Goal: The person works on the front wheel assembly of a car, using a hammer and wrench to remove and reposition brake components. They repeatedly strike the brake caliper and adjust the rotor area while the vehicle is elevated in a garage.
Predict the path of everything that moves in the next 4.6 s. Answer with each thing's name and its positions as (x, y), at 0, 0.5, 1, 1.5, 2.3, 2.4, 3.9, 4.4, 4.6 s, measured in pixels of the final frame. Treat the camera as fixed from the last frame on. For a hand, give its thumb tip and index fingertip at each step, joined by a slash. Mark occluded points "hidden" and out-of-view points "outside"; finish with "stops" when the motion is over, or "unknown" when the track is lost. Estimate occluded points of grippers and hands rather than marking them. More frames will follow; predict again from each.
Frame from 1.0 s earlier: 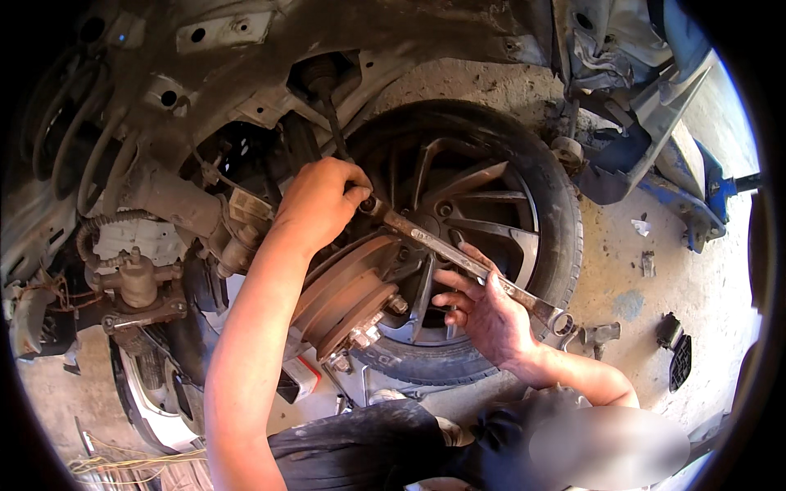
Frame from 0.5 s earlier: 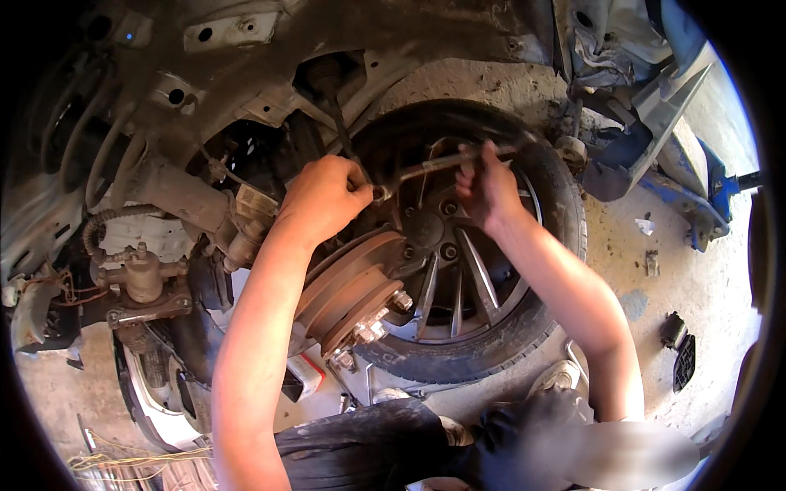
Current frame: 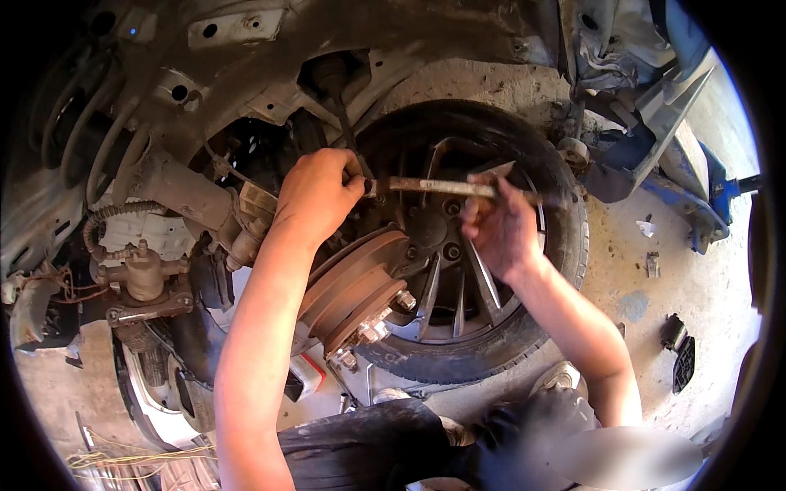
long double-ended ring wrench: (467, 189) (449, 276) (496, 271) (472, 269) (469, 278) (473, 275) (468, 268) (479, 189) (483, 187)
left hand: (357, 182)/(351, 174) (364, 176)/(367, 167) (321, 150)/(323, 131) (281, 201)/(266, 176) (293, 198)/(280, 173) unknown
right hand: (504, 175)/(468, 178) (471, 278)/(439, 256) (433, 207)/(444, 239) (415, 203)/(425, 232) (410, 207)/(422, 226) (413, 207)/(427, 227) (407, 201)/(413, 216) (415, 188)/(447, 207) (418, 179)/(454, 204)

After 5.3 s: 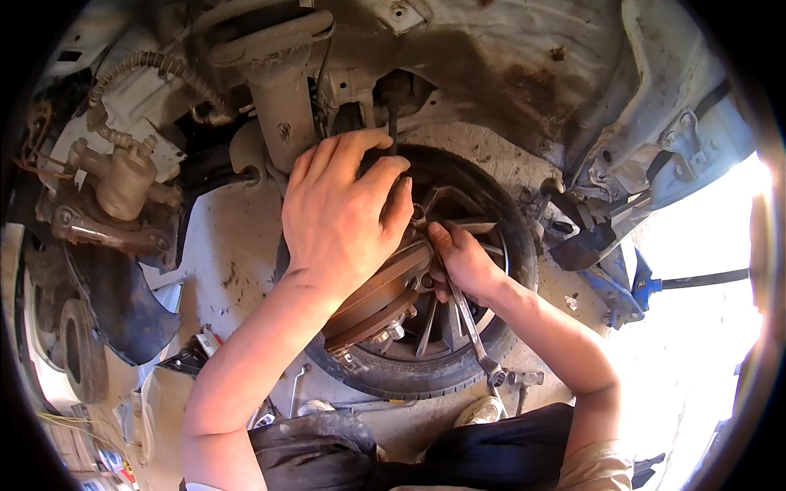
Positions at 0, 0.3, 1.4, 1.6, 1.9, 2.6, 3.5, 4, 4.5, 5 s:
long double-ended ring wrench: (457, 296) (451, 303) (475, 274) (486, 240) (473, 276) (453, 302) (492, 237) (459, 295) (466, 286) (471, 279)
right hand: (430, 225)/(424, 243) (431, 221)/(416, 238) (429, 224)/(419, 208) (438, 220)/(426, 207) (437, 227)/(424, 211) (429, 228)/(421, 213) (445, 215)/(432, 207) (425, 225)/(415, 217) (427, 232)/(419, 216) (427, 223)/(417, 213)

